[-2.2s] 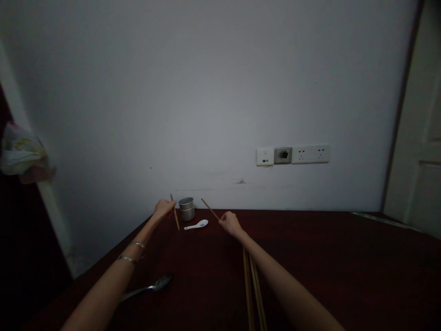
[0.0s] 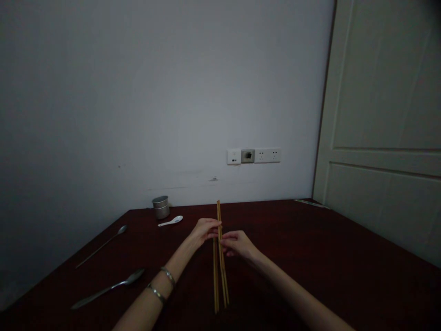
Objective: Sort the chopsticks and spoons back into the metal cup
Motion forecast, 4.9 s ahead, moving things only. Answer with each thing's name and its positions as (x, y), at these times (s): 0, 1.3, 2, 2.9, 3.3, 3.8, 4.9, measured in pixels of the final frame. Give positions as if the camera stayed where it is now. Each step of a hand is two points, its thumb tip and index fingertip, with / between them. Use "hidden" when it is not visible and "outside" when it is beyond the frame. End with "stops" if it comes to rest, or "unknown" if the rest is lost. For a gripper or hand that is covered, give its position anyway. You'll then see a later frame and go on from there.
wooden chopstick: (220, 234) (230, 253) (228, 263) stops
wooden chopstick: (222, 234) (232, 253) (229, 263) stops
left hand: (222, 223)/(220, 223) (216, 220)/(215, 224) (210, 233)/(210, 237) (204, 221)/(205, 227) (161, 221)/(160, 228) (98, 247)/(94, 250) unknown
right hand: (219, 241)/(220, 241) (227, 250)/(232, 242) (228, 260)/(229, 250) (235, 238)/(235, 235) stops

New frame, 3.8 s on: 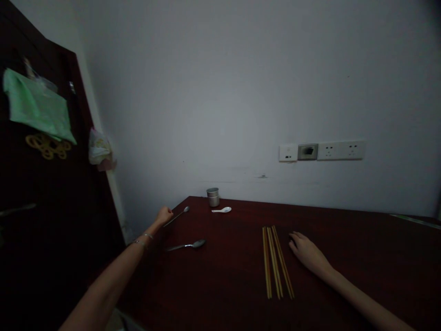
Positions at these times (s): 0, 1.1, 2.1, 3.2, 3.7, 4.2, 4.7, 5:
long thin metal spoon: (176, 217) hidden (247, 196) (279, 212) (278, 202) (282, 221) (288, 228) (290, 237)
right hand: (292, 242)/(290, 235) (292, 241)/(289, 235) (292, 239)/(289, 234) (274, 224)/(271, 227) (287, 214)/(290, 227) (290, 207)/(292, 217) (282, 203)/(286, 213) (282, 212)/(285, 218)

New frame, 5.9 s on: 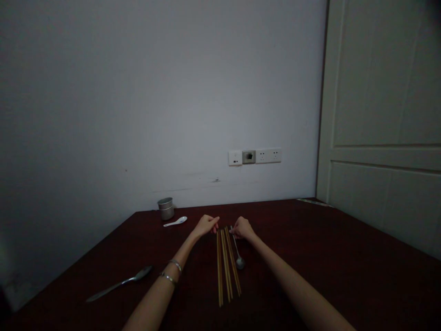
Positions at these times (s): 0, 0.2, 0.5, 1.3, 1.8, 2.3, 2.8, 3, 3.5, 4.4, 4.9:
large metal spoon: (122, 283) (122, 283) (122, 283) (122, 283) (122, 283) (122, 283) (122, 283) (122, 288) (127, 283) (223, 212) (234, 215)
left hand: (221, 217)/(218, 229) (220, 218)/(217, 230) (219, 218)/(216, 230) (216, 221)/(215, 234) (212, 219)/(210, 229) (135, 258)/(134, 259) (118, 290)/(122, 283) (120, 290)/(123, 286) (126, 283)/(130, 283) (226, 212)/(225, 214) (239, 209)/(236, 211)
right hand: (230, 232)/(234, 233) (230, 234)/(234, 230) (231, 236)/(234, 229) (239, 227)/(238, 225) (241, 231)/(239, 230) (241, 233)/(240, 230) (242, 233)/(240, 229) (242, 233)/(240, 229) (242, 233)/(240, 229) (228, 233)/(226, 229) (228, 229)/(230, 229)

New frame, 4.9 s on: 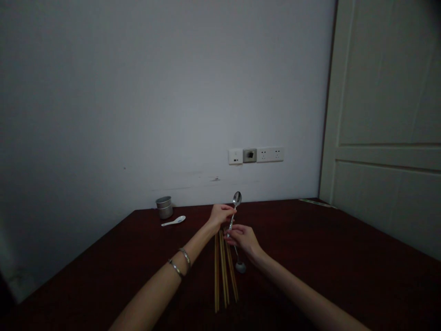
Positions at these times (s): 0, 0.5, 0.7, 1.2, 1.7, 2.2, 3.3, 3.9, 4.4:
large metal spoon: (233, 216) (234, 208) (231, 209) (236, 229) (243, 224) (243, 240) (243, 244) stops
left hand: (238, 210)/(235, 212) (234, 214)/(239, 209) (233, 214)/(235, 212) (241, 220)/(240, 221) (226, 212)/(226, 219) (209, 216)/(210, 223) (209, 219)/(210, 227) stops
right hand: (227, 231)/(229, 231) (237, 223)/(237, 225) (239, 220)/(240, 224) (235, 204)/(240, 210) (237, 205)/(238, 205) (234, 221)/(237, 222) (235, 230)/(238, 227) (237, 238)/(240, 230) (235, 240)/(238, 231)

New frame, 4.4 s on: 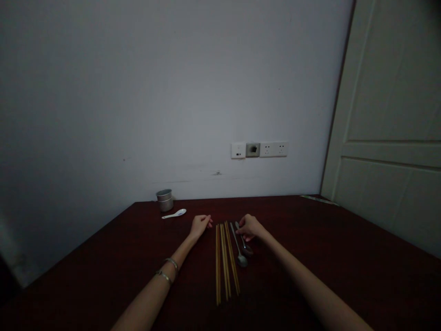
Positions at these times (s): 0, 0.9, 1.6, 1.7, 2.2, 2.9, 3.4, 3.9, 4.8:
white ceramic soup spoon: (175, 214) (175, 214) (175, 215) (175, 214) (196, 204) (242, 221) (249, 229) stops
left hand: (211, 215)/(212, 223) (171, 202)/(171, 211) (167, 214)/(166, 222) (168, 214)/(166, 221) (187, 193)/(183, 201) (229, 198)/(228, 207) (217, 216)/(214, 223) (214, 222)/(213, 228) (169, 198)/(153, 195)
right hand: (236, 234)/(239, 225) (253, 222)/(251, 226) (253, 223)/(251, 227) (253, 223)/(251, 227) (248, 215)/(246, 217) (235, 213)/(237, 217) (242, 222)/(245, 224) (241, 223)/(245, 226) (253, 213)/(253, 219)

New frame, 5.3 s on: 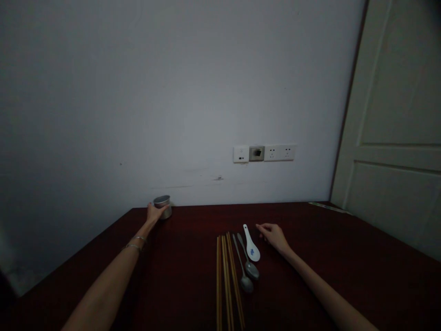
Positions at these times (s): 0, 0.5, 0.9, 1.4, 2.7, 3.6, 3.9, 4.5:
metal cup: (165, 205) (167, 203) (205, 204) (229, 214) stops

